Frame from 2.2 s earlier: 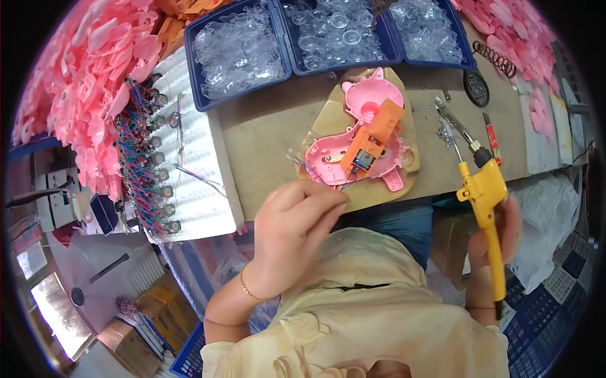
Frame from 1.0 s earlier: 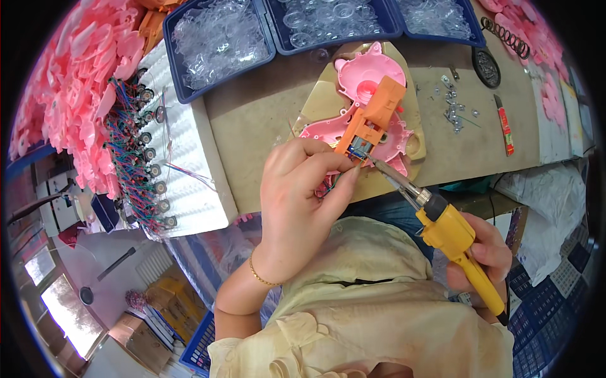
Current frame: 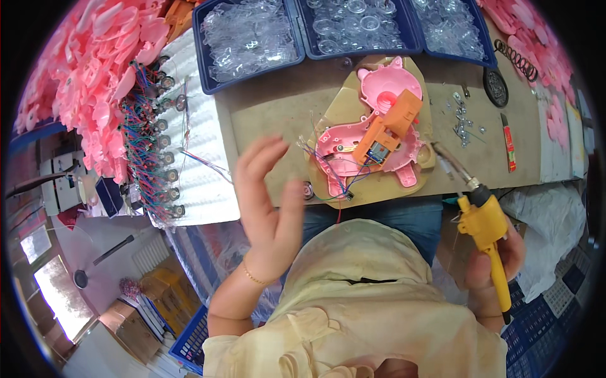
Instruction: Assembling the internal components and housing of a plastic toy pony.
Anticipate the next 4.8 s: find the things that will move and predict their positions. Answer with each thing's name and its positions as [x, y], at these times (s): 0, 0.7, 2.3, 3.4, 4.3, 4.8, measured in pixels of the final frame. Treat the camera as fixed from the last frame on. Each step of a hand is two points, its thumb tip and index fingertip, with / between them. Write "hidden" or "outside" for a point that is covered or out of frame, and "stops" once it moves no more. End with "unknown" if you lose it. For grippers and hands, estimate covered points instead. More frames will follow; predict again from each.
yellow soldering iron: [484, 219] [548, 195] [448, 233] [557, 108] [548, 105] [548, 105]
orange plastic gearbox module: [387, 130] hidden [358, 130] [365, 139] [394, 118] [409, 128]
small round speaker: [307, 191] hidden hidden hidden [289, 94] [320, 91]
colored wire harness with LEDs: [333, 175] hidden hidden hidden [306, 105] [337, 126]
left hand: [318, 182]/[301, 151] [420, 150]/[422, 140] [370, 165]/[364, 163] [303, 141]/[301, 128] [294, 134]/[293, 113] [329, 177]/[322, 155]
right hand: [475, 275]/[509, 231] [545, 212]/[556, 195] [450, 265]/[449, 220] [554, 123]/[556, 113] [449, 115]/[450, 106] [352, 177]/[340, 162]

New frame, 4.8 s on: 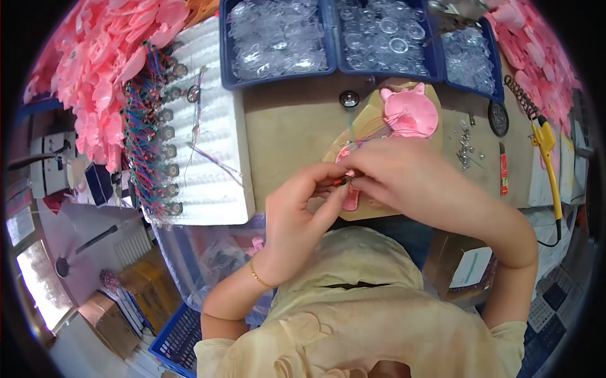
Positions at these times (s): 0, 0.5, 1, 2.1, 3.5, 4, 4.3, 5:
orange plastic gearbox module: [425, 152] [435, 162] [435, 162] [377, 212] stops
colored wire harness with LEDs: [358, 142] [353, 121] [352, 123] [383, 127] [390, 150] [377, 127] [381, 135] [382, 135]
left hand: [343, 189]/[338, 167] [327, 199]/[329, 187] [324, 211]/[335, 174] [377, 129]/[377, 132] [371, 151]/[376, 122] [365, 142]/[361, 134] [369, 143]/[366, 136] [373, 145]/[368, 139]
right hand: [364, 191]/[355, 176] [370, 181]/[367, 175] [358, 180]/[362, 176] [405, 233]/[410, 223] [431, 185]/[428, 175] [386, 163]/[387, 156] [381, 169]/[380, 158] [387, 171]/[384, 157]

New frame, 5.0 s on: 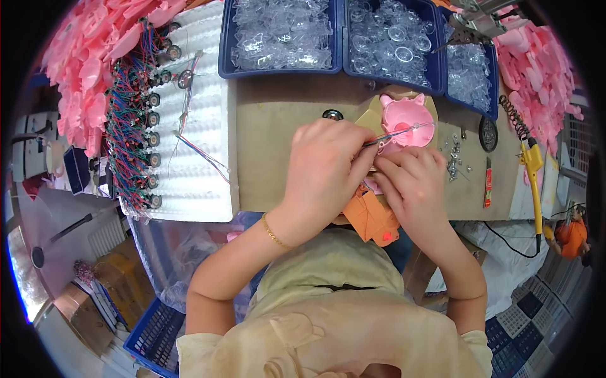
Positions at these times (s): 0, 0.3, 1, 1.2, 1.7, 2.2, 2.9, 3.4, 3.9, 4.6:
orange plastic gearbox module: [370, 216] [370, 216] [370, 216] [370, 216] [364, 216] [377, 183] [375, 178] [389, 168] [382, 172] [382, 172]
small round speaker: [332, 116] [332, 116] [332, 116] [332, 116] [332, 116] [332, 116] [332, 116] [332, 116] [333, 121] [357, 115]
colored wire harness with LEDs: [381, 140] [382, 142] [382, 136] [385, 136] [366, 124] [349, 128] [347, 124] [347, 124] [345, 135] [369, 162]
left hand: [371, 150]/[367, 143] [372, 151]/[368, 145] [375, 144]/[368, 136] [378, 145]/[372, 135] [360, 143]/[356, 129] [334, 132]/[337, 115] [317, 211]/[336, 185] [365, 190]/[385, 161] [346, 151]/[320, 155] [354, 170]/[359, 156]
right hand: [380, 176]/[379, 162] [382, 173]/[380, 161] [384, 170]/[381, 160] [386, 172]/[382, 162] [370, 237]/[388, 207] [393, 203]/[392, 163] [393, 201]/[385, 155] [404, 190]/[412, 156] [365, 123]/[360, 110] [373, 130]/[361, 115]

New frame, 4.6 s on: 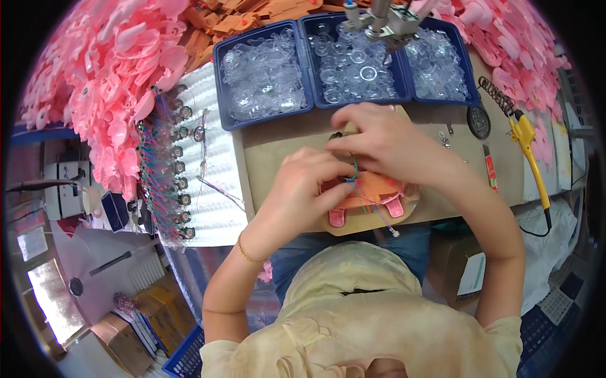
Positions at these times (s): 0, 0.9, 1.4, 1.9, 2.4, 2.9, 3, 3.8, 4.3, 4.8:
small round speaker: [337, 140] [373, 145] [392, 148] [382, 148] stops
colored wire harness with LEDs: [354, 178] [358, 158] [360, 155] [358, 159] [354, 155] [374, 183] [373, 189] [399, 198] [386, 202] [403, 201]
left hand: [344, 187]/[346, 175] [348, 168]/[349, 162] [350, 168]/[351, 162] [352, 170]/[352, 164] [344, 163]/[347, 161] [355, 196]/[361, 177] [355, 210]/[363, 187] [380, 202]/[387, 186] [362, 197]/[369, 189] [381, 210]/[394, 186]
right hand: [354, 149]/[341, 139] [398, 159]/[397, 148] [393, 145]/[396, 134] [392, 151]/[388, 140] [386, 151]/[387, 145] [388, 204]/[384, 193] [403, 205]/[401, 193] [412, 222]/[417, 202] [398, 219]/[401, 209] [423, 206]/[423, 205]

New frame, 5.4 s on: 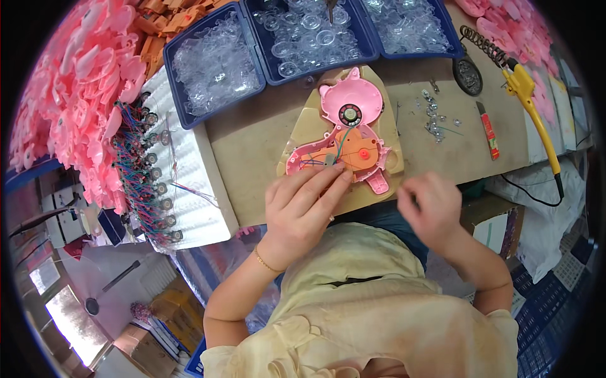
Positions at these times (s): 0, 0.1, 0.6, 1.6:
left hand: [331, 190]/[344, 175] [338, 190]/[350, 175] [355, 211]/[359, 181] [367, 218]/[366, 178]
right hand: [401, 189]/[407, 186] [397, 200]/[403, 197] [388, 153]/[386, 142] [391, 159]/[391, 148]

